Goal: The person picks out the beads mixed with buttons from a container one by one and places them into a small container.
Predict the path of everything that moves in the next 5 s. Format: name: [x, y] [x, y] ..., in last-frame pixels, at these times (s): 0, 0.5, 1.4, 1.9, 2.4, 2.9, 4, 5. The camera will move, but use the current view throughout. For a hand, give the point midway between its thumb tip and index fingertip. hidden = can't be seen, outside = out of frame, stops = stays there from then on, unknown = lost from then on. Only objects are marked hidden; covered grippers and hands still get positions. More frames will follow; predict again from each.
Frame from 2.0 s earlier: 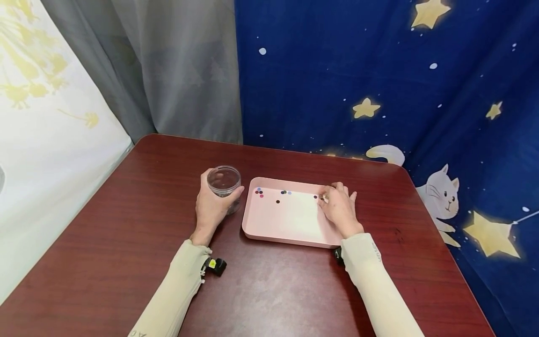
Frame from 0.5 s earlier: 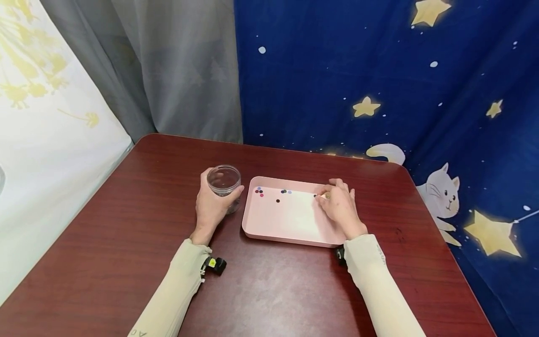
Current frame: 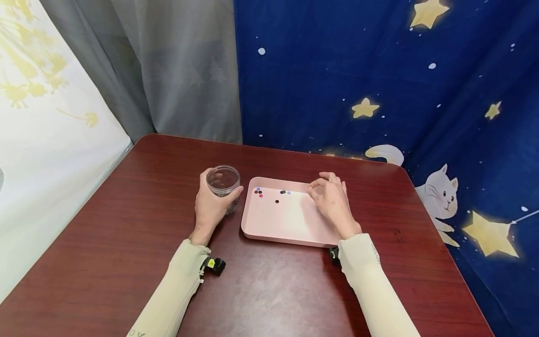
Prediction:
small pale bead: [308, 189] [302, 187] [290, 187] [283, 185] [275, 183] [265, 183] [248, 184] [236, 183]
right hand: [304, 190] [298, 188] [285, 188] [279, 186] [270, 185] [260, 184] [243, 185] [231, 183]

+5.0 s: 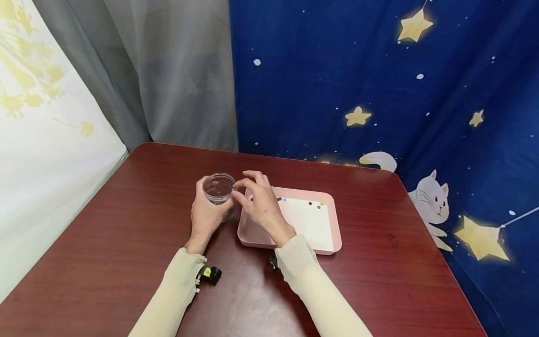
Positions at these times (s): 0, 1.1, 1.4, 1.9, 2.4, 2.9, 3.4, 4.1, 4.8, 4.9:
right hand: [228, 191] [224, 189] [228, 188] [240, 188] [250, 190] [261, 195] [276, 199] [293, 201] [304, 200] [306, 200]

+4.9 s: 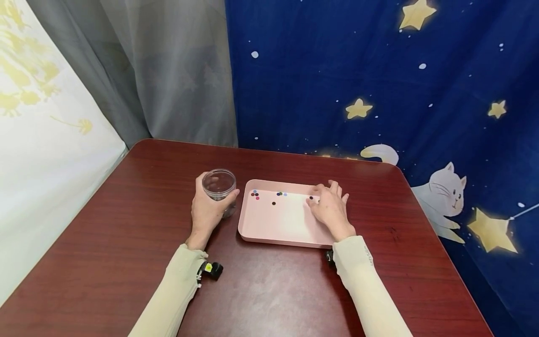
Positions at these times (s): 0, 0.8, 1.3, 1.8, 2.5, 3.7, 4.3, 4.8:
small yellow bead: [322, 199] [322, 199] [322, 199] [322, 199] [323, 200] [311, 192] [302, 189] [295, 189]
right hand: [306, 195] [313, 199] [321, 202] [323, 204] [320, 206] [309, 194] [299, 191] [291, 191]

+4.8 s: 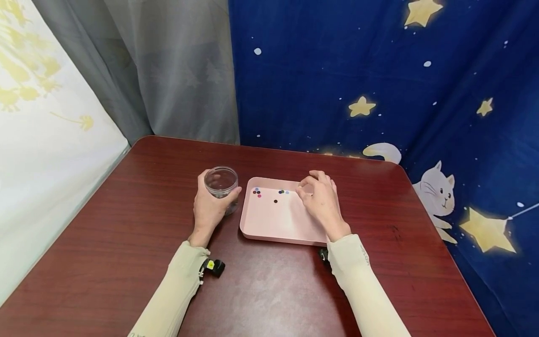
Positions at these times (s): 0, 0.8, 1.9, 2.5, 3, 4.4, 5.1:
small yellow bead: [297, 187] [287, 186] [269, 183] [257, 184] [251, 182] [231, 180] hidden
right hand: [294, 189] [282, 188] [264, 185] [253, 186] [246, 183] [225, 181] [223, 183]

